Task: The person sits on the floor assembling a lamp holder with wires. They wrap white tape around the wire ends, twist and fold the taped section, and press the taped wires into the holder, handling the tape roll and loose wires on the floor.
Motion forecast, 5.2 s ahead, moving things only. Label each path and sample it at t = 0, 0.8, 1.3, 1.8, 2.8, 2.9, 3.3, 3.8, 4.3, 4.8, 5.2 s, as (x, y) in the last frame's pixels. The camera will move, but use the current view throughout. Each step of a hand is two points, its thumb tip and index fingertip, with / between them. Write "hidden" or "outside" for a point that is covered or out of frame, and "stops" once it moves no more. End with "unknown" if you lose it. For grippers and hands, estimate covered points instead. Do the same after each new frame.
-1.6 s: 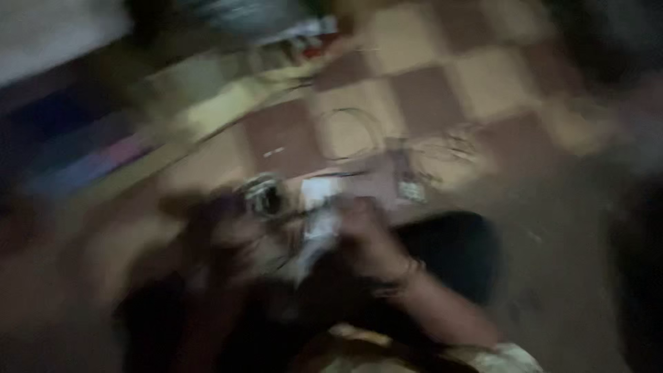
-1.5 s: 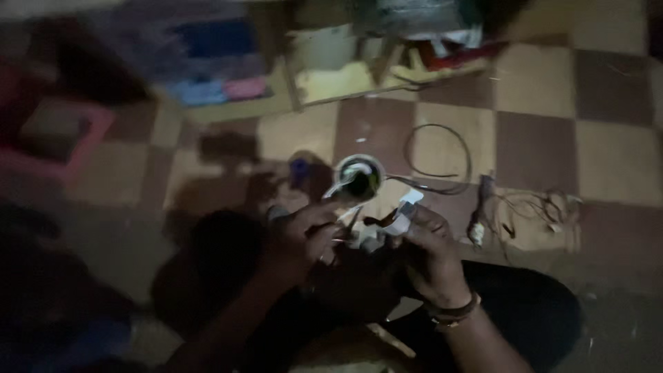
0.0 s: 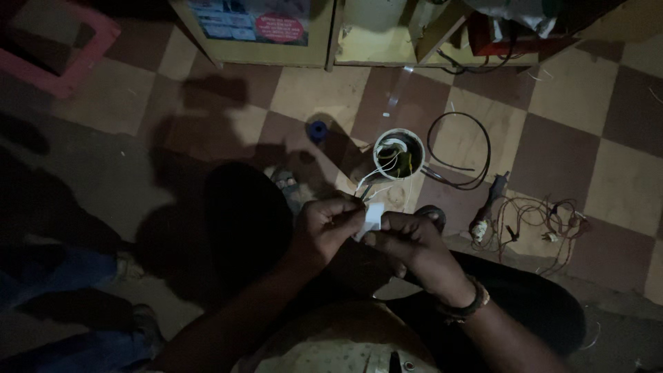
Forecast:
white-backed insulating tape strip: (373, 217) (410, 228) (370, 198) (363, 201) (381, 244) (398, 214) (383, 180) (370, 218) (380, 233) (396, 187) (391, 186)
thin white and yellow lead wires: (362, 193) (360, 193) (356, 197) (351, 197) (366, 202) (375, 208) (366, 201) (374, 209) (371, 204) (386, 207) (395, 210)
left hand: (360, 218)/(363, 218) (358, 218)/(355, 204) (352, 213)/(351, 182) (350, 213)/(355, 190) (359, 210)/(366, 203) (366, 215)/(373, 207) (364, 209)/(366, 199) (364, 217)/(366, 211) (367, 212)/(374, 207) (385, 217)/(390, 208) (383, 214)/(389, 202)
right hand: (375, 237)/(370, 239) (403, 228)/(407, 215) (368, 203)/(365, 199) (363, 203)/(360, 202) (393, 228)/(378, 219) (401, 209)/(389, 196) (381, 184)/(374, 170) (382, 215)/(382, 182) (392, 231)/(382, 224) (400, 187)/(387, 172) (391, 187)/(379, 171)

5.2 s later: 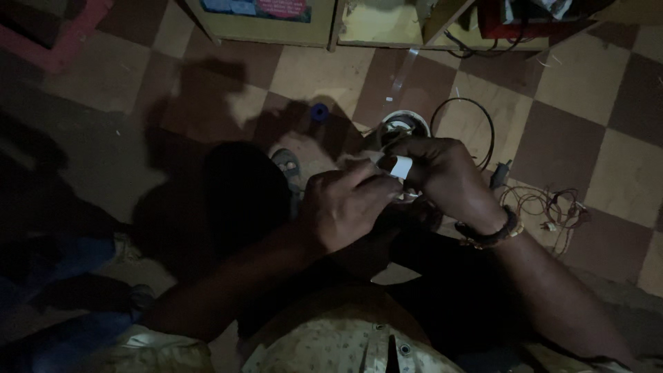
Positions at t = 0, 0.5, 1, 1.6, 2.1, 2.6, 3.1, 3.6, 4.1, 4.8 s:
white-backed insulating tape strip: (400, 167) (388, 200) (398, 219) (392, 167) (396, 150) (400, 148) (402, 146) (403, 146) (404, 147) (410, 147)
thin white and yellow lead wires: (405, 192) (383, 189) (385, 175) (378, 177) (372, 172) (373, 172) (372, 172) (371, 171) (370, 173) (370, 177)
left hand: (392, 195)/(399, 183) (374, 197)/(379, 194) (379, 206)/(391, 197) (387, 203)/(399, 194) (368, 208)/(384, 198) (376, 207)/(387, 196) (369, 203)/(384, 194) (371, 204)/(383, 193) (372, 205)/(382, 195) (368, 203)/(377, 196)
right hand: (400, 168)/(388, 152) (396, 191)/(389, 162) (403, 192)/(389, 180) (390, 171)/(382, 169) (390, 157)/(387, 162) (394, 151)/(394, 161) (396, 147)/(399, 158) (399, 147)/(394, 150) (401, 147)/(396, 151) (407, 144)/(403, 152)

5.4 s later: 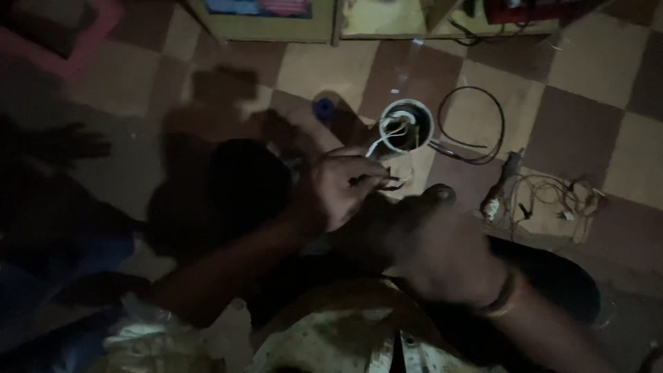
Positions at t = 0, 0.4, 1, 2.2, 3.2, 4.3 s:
thin white and yellow lead wires: (386, 176) (393, 183) (394, 173) (392, 181) (385, 163) (394, 180)
left hand: (382, 179)/(382, 174) (384, 189)/(389, 184) (394, 190)/(398, 191) (379, 195)/(389, 187) (394, 189)/(400, 172) (389, 192)/(396, 187)
right hand: (390, 269)/(384, 251) (407, 190)/(404, 159) (413, 196)/(404, 192) (414, 185)/(397, 155) (396, 159)/(393, 156) (406, 197)/(403, 194)

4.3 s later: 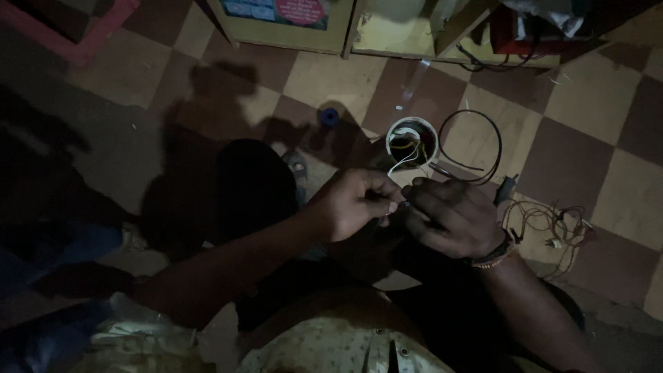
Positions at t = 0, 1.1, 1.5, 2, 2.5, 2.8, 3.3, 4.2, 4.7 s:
white-backed insulating tape strip: hidden hidden (398, 179) (395, 191) (392, 204) (397, 185) stops
thin white and yellow lead wires: (400, 195) (404, 197) (387, 180) (397, 191) (391, 194) (395, 198) (389, 192) (400, 198) (394, 192)
left hand: (393, 206)/(400, 202) (389, 202)/(396, 196) (388, 197)/(382, 186) (383, 200)/(388, 194) (381, 201)/(388, 197) (389, 208)/(388, 201) (382, 198)/(394, 188) (386, 210)/(386, 198) (378, 199)/(384, 190)
right hand: (410, 212)/(409, 209) (425, 193)/(428, 187) (407, 169)/(409, 161) (403, 201)/(403, 159) (408, 209)/(407, 195) (408, 172)/(409, 168) (397, 200)/(394, 167) (405, 177)/(410, 171) (403, 200)/(398, 166)

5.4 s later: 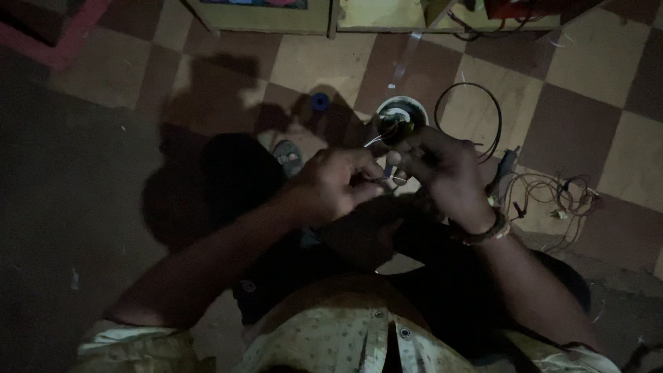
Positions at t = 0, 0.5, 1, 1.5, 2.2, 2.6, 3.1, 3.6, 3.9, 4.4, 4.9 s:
thin white and yellow lead wires: (391, 179) (381, 169) (382, 181) (386, 165) (383, 179) (384, 169) (384, 179) (385, 184) (383, 165) (379, 174) (384, 166)
left hand: (376, 191)/(376, 185) (372, 179)/(374, 170) (373, 188)/(380, 180) (377, 177)/(381, 156) (372, 186)/(378, 179) (373, 185)/(377, 167) (371, 192)/(381, 184) (379, 199)/(384, 180) (377, 180)/(384, 166) (369, 185)/(376, 181) (375, 180)/(383, 164)
right hand: (395, 160)/(396, 156) (390, 174)/(383, 146) (397, 182)/(393, 177) (391, 154)/(383, 154) (395, 184)/(396, 176) (392, 157)/(389, 156) (390, 184)/(387, 156) (395, 164)/(403, 163) (390, 155)/(389, 156) (392, 185)/(389, 167) (389, 157)/(390, 158)

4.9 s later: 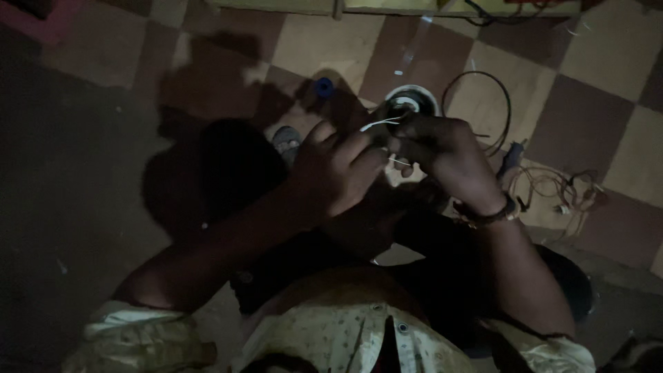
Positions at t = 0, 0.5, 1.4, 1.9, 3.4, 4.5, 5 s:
thin white and yellow lead wires: (388, 154) (382, 166) (387, 162) (384, 154) (382, 161) (398, 137) (381, 150)
left hand: (378, 169)/(388, 152) (375, 176)/(381, 170) (377, 174)/(379, 169) (372, 162)/(383, 149) (376, 170)/(377, 170) (399, 168)/(392, 163) (373, 188)/(369, 151)
right hand: (394, 145)/(395, 147) (395, 176)/(394, 156) (393, 172)/(394, 146) (395, 150)/(391, 150) (391, 175)/(393, 159) (593, 49)/(609, 56) outside

